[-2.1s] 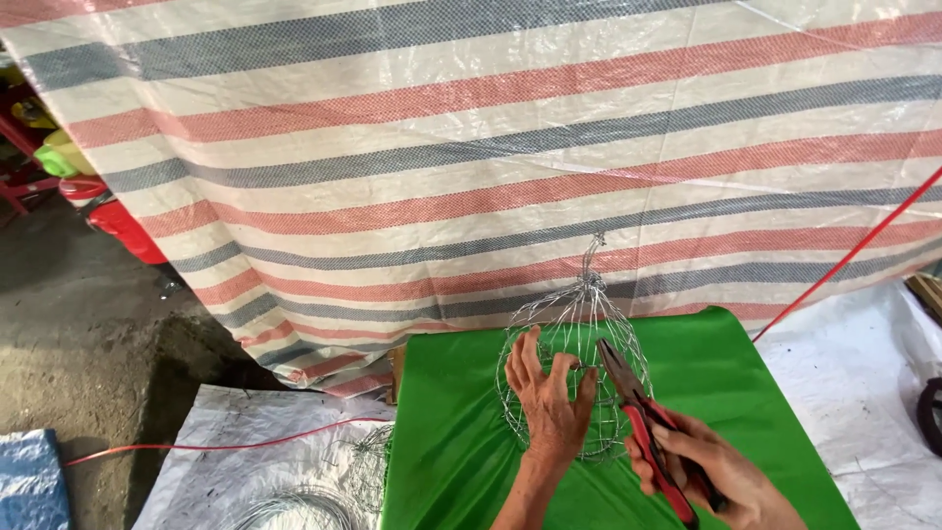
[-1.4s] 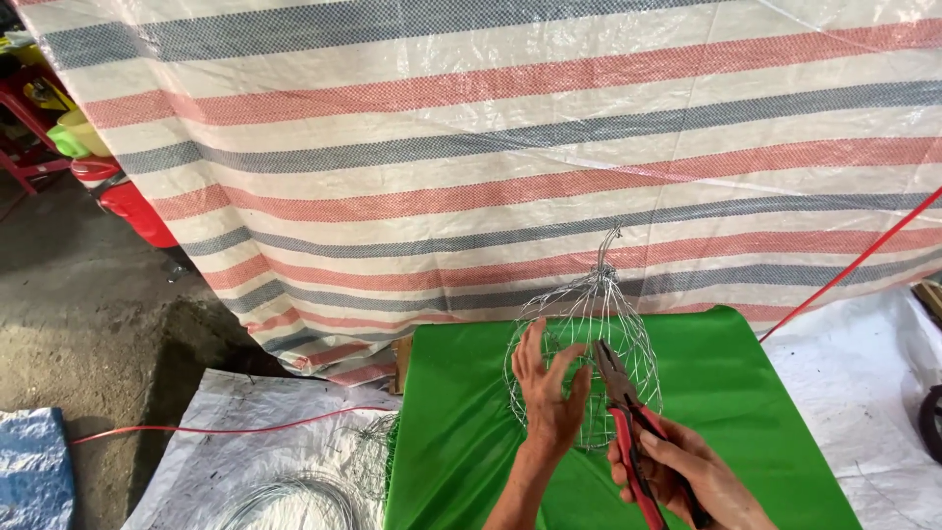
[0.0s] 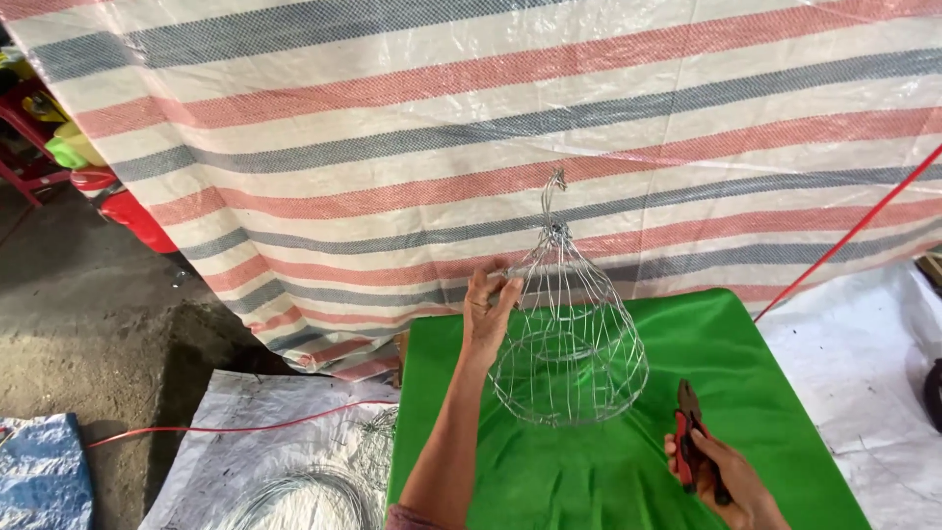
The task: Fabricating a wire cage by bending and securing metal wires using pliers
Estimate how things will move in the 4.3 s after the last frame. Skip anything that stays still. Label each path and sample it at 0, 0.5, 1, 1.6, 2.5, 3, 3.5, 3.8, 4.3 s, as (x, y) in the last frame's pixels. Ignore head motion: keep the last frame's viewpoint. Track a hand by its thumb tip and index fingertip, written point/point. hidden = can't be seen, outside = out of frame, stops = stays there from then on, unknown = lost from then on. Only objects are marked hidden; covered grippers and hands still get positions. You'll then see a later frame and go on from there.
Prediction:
wire cage with hook: (567, 336) (569, 348) (545, 339) (517, 341) (540, 364) stops
red-handled pliers: (690, 436) (665, 373) (672, 365) (695, 366) (729, 396) (619, 439) (584, 426) (614, 406) (622, 390)
left hand: (522, 285)/(516, 298) (526, 294)/(520, 316) (476, 288)/(476, 307) (433, 307)/(444, 325) (498, 365)/(502, 373) (533, 357)/(536, 360) (530, 353)/(528, 367) (534, 350)/(529, 367) (545, 348)/(527, 365)
right hand: (698, 433)/(676, 421) (665, 362)/(657, 361) (671, 361)/(667, 358) (695, 361)/(690, 354) (737, 399)/(719, 385) (639, 464)/(608, 443) (605, 444)/(572, 430) (623, 433)/(606, 420) (627, 400)/(622, 405)

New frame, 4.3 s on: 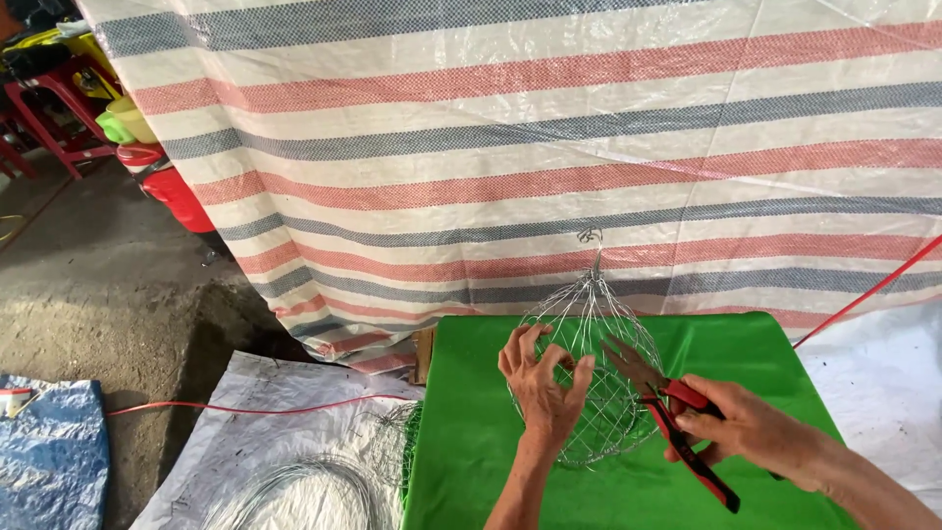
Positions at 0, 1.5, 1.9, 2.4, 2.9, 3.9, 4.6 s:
red-handled pliers: (667, 405) (656, 397) (635, 424) (609, 421) (602, 419) (594, 418) (606, 422)
left hand: (592, 355)/(570, 371) (606, 363)/(575, 378) (588, 357)/(573, 370) (582, 359)/(577, 371) (580, 358)/(576, 371) (576, 362)/(570, 372) (572, 361)/(572, 379)
right hand: (673, 416)/(666, 421) (674, 409)/(647, 402) (652, 443)/(619, 424) (622, 433)/(588, 418) (611, 433)/(586, 414) (599, 428)/(576, 418) (621, 433)/(592, 419)

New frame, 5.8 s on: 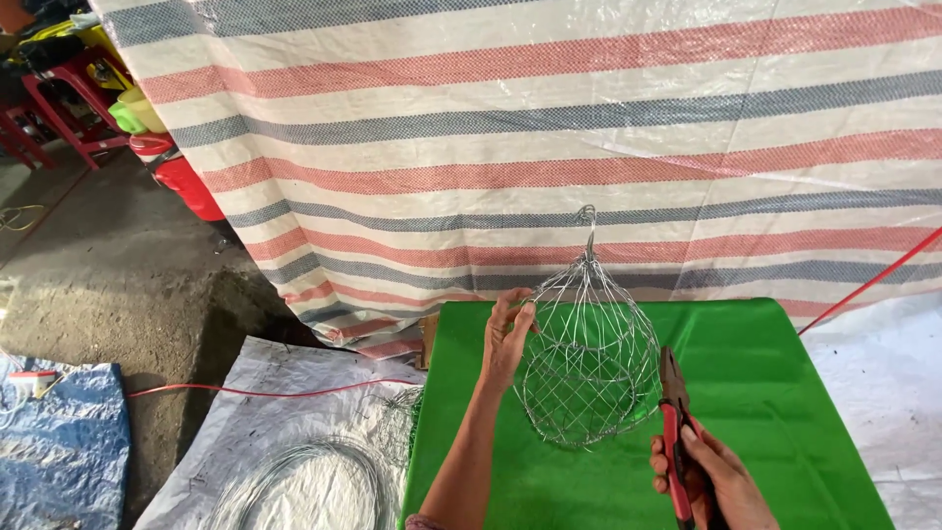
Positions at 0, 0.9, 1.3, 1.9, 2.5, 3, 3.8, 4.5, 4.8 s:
red-handled pliers: (679, 421) (614, 432) (607, 428) (606, 422) (614, 433) (618, 433) (682, 425) (679, 452) (677, 453)
left hand: (531, 309)/(531, 291) (567, 374)/(558, 368) (565, 377)/(562, 379) (566, 376)/(561, 385) (563, 378)/(559, 379) (565, 380)/(560, 392) (525, 331)/(522, 333) (560, 301)/(554, 279) (559, 289)/(563, 267)
right hand: (688, 437)/(663, 415) (632, 445)/(601, 436) (626, 441)/(595, 432) (620, 440)/(599, 427) (632, 446)/(607, 436) (635, 443)/(612, 433) (679, 447)/(664, 434) (685, 458)/(664, 440) (685, 460)/(664, 445)

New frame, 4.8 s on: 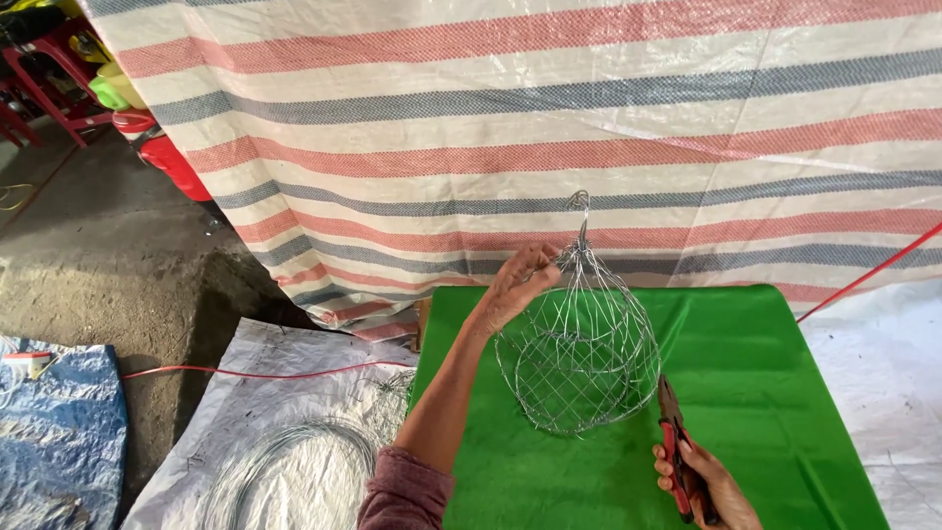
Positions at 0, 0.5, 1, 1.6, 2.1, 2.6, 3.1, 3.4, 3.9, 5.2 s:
wire cage with hook: (578, 343) (578, 308) (579, 322) (580, 331) (565, 332) stops
red-handled pliers: (674, 439) (677, 439) (675, 437) (679, 425) (600, 439) (595, 421) (597, 418) (594, 418) (613, 424) (583, 429)
left hand: (557, 275)/(561, 252) (518, 236)/(518, 238) (530, 271)/(536, 274) (538, 339)/(533, 330) (561, 377)/(557, 374) (553, 379)/(551, 385) (548, 381)/(549, 382) (547, 381)/(548, 383) (547, 372)/(541, 362) (538, 376)/(535, 363)
right hand: (682, 446)/(661, 431) (684, 446)/(662, 430) (680, 441)/(661, 427) (684, 446)/(666, 417) (617, 461)/(588, 446) (610, 433)/(586, 419) (606, 431)/(592, 428) (602, 432)/(588, 427) (631, 437)/(604, 419) (600, 446)/(573, 431)

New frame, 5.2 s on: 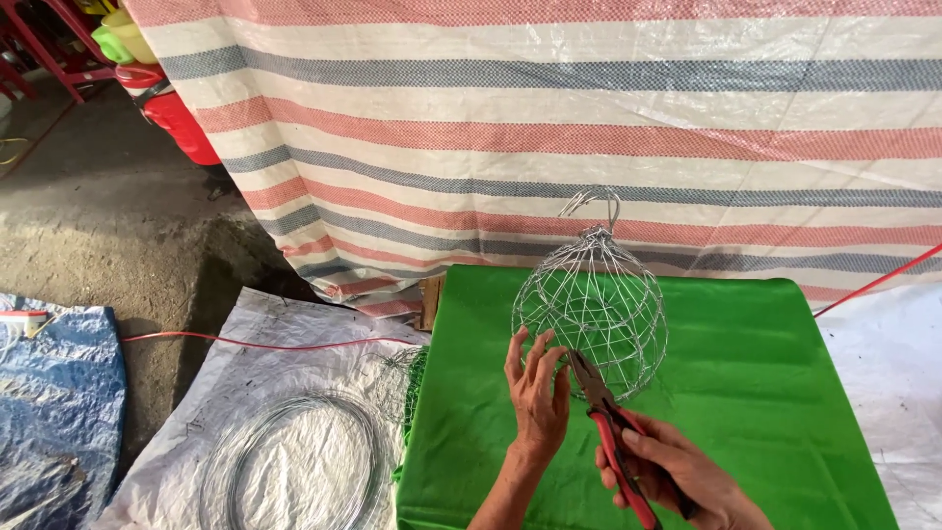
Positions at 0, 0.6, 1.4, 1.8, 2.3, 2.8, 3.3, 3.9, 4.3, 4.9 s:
red-handled pliers: (609, 420) (588, 420) (592, 422) (590, 427) (580, 412) (580, 401) (582, 400) (593, 414) (580, 443) (576, 418)
left hand: (567, 365)/(565, 352) (564, 364)/(561, 352) (561, 365)/(559, 355) (565, 361)/(543, 345) (563, 371)/(549, 342) (562, 370)/(549, 340) (565, 367)/(549, 340) (563, 375)/(528, 344) (541, 374)/(538, 353) (545, 366)/(553, 362)
right hand: (629, 437)/(598, 421) (598, 435)/(573, 418) (602, 433)/(575, 415) (606, 446)/(578, 429) (591, 430)/(564, 411) (586, 409)/(559, 398) (592, 405)/(566, 397) (596, 430)/(577, 416) (591, 464)/(565, 453) (577, 427)/(559, 418)

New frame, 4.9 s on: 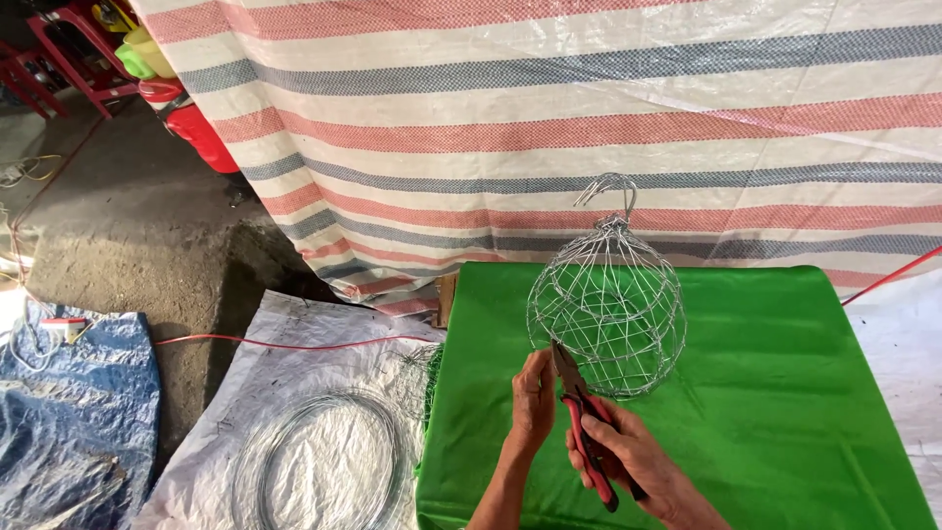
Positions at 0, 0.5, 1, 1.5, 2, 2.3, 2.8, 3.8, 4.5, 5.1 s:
red-handled pliers: (584, 412) (583, 410) (613, 443) (611, 425) (609, 425) (610, 442) (658, 461) (661, 437) (656, 428) (672, 455)
left hand: (552, 361)/(561, 356) (552, 361)/(561, 353) (556, 379)/(557, 364) (575, 369)/(585, 367) (577, 370)/(582, 377) (574, 369)/(581, 369) (597, 400)/(595, 381) (605, 384)/(604, 383) (600, 390)/(601, 388) (606, 396)/(603, 379)
right hand: (584, 421)/(567, 413) (586, 421)/(569, 416) (626, 462)/(600, 442) (620, 441)/(598, 433) (611, 443)/(602, 435) (615, 466)/(596, 453) (661, 481)/(644, 471) (674, 451)/(652, 439) (661, 437)/(655, 436) (682, 487)/(665, 472)

